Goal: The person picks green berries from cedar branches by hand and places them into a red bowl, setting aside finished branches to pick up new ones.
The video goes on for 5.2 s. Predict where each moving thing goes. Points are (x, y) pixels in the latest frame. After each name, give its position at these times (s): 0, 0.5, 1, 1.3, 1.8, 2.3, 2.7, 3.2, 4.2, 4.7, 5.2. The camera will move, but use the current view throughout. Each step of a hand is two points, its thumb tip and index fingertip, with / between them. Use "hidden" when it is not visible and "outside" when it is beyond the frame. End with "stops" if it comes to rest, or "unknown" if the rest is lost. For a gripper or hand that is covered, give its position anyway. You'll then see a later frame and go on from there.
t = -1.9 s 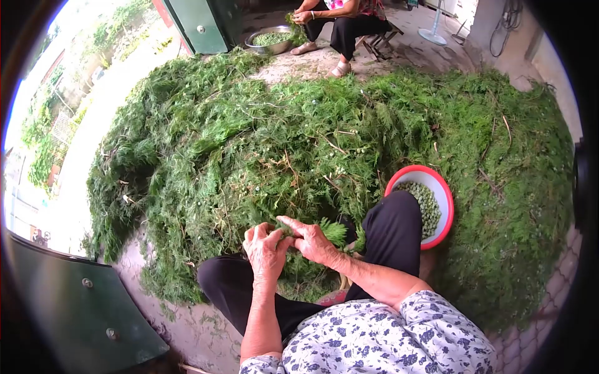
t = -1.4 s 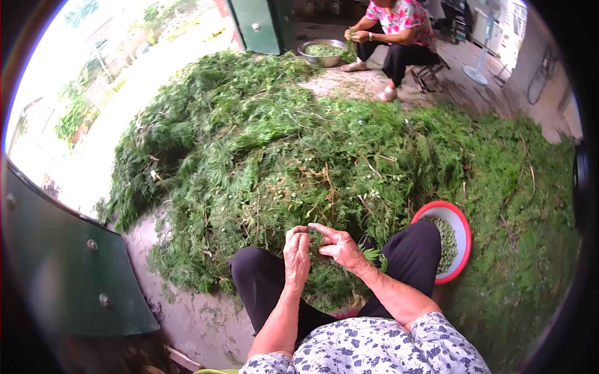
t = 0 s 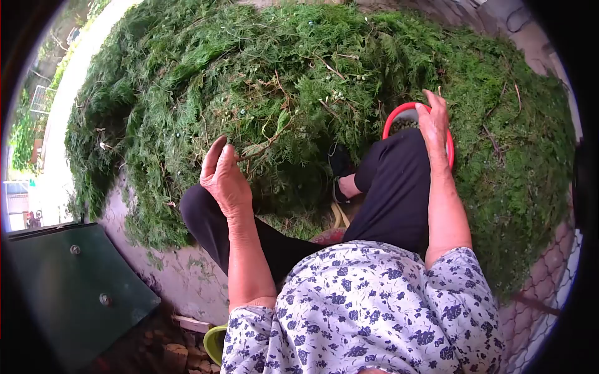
cedar branch with green berries: (262, 145) (297, 139) (268, 110) (246, 131) (262, 121) (276, 139) (285, 144) (292, 145) (272, 135) (258, 138) (267, 136)
left hand: (229, 148)/(219, 138) (320, 192)/(319, 184) (271, 129)/(272, 123) (267, 134)/(271, 134) (264, 142)/(260, 132) (282, 146)/(279, 144) (285, 147)/(282, 145) (287, 153)/(286, 147) (296, 150)/(286, 139) (280, 146)/(276, 148) (289, 147)/(288, 148)
right hand: (416, 103)/(421, 90) (311, 114)/(307, 114) (294, 135)/(293, 118) (279, 164)/(274, 146) (281, 182)/(276, 172) (295, 145)/(286, 132) (297, 152)/(294, 140) (332, 103)/(326, 98) (300, 146)/(302, 134) (413, 105)/(413, 91) (324, 119)/(321, 112)

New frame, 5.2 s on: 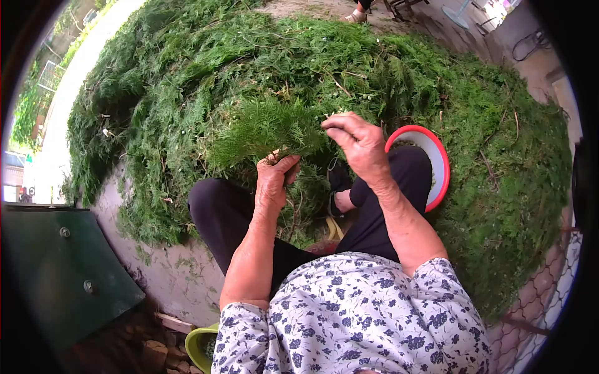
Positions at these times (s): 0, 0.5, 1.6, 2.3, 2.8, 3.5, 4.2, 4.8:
cedar branch with green berries: (276, 142) (273, 140) (279, 142) (270, 133) (260, 130) (316, 130) (294, 133) (276, 137)
left hand: (296, 155)/(295, 156) (295, 157)/(296, 156) (294, 159)/(286, 166) (289, 151)/(283, 150) (284, 131)/(283, 133) (250, 167)/(245, 158) (261, 160)/(263, 162) (258, 149)/(257, 144)
right hand: (334, 131)/(331, 125) (304, 147)/(307, 138) (314, 146)/(316, 143) (401, 132)/(400, 124) (294, 191)/(313, 171) (325, 161)/(316, 162) (311, 169)/(299, 168) (306, 172)/(292, 171)

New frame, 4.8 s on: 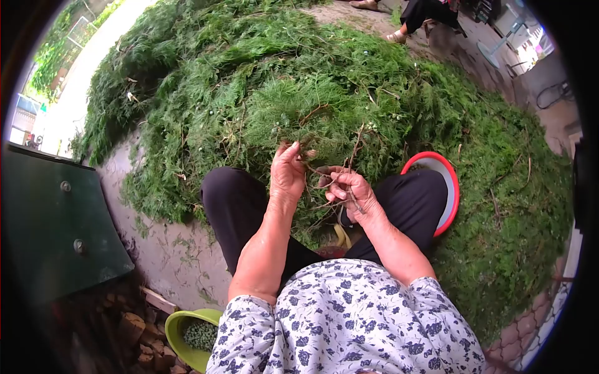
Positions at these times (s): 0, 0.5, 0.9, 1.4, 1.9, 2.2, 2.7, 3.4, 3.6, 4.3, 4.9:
cedar branch with green berries: (314, 136) (315, 147) (328, 154) (323, 155) (318, 147) (308, 143) (314, 147) (312, 145) (318, 147) (317, 164) (312, 173)
left hand: (294, 143)/(294, 138) (301, 159)/(294, 135) (317, 168)/(310, 141) (318, 158)/(320, 161) (322, 159)/(322, 162) (326, 165)/(320, 165) (329, 167)/(324, 168) (328, 170)/(322, 173) (331, 172)/(327, 173) (320, 170)/(315, 170) (318, 175)/(317, 172)
right hand: (336, 175)/(322, 172) (336, 178)/(337, 171) (327, 155)/(325, 156) (328, 163)/(326, 157) (331, 162)/(329, 160) (347, 153)/(348, 150) (332, 158)/(335, 146) (366, 142)/(362, 140) (340, 156)/(339, 152) (408, 136)/(397, 136) (335, 183)/(334, 167)

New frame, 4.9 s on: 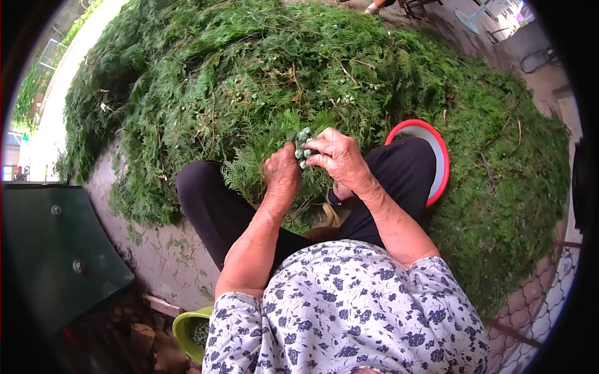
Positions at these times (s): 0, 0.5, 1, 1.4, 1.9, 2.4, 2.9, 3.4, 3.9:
cedar branch with green berries: (285, 154) (285, 156) (282, 158) (281, 157) (293, 151) (294, 142) (292, 139) (294, 146) (290, 154)
left hand: (293, 156)/(292, 153) (293, 160)/(292, 159) (295, 161)/(294, 160) (289, 159)/(289, 158) (307, 157)/(305, 153) (309, 154)/(298, 141) (304, 155)/(295, 139) (302, 153)/(297, 148) (304, 148)/(302, 145)
right hand: (311, 162)/(307, 145) (340, 130)/(339, 123) (310, 151)/(312, 143) (332, 141)/(326, 143) (322, 162)/(316, 153) (317, 169)/(315, 166) (350, 132)/(347, 131) (308, 146)/(308, 145) (322, 150)/(321, 152)

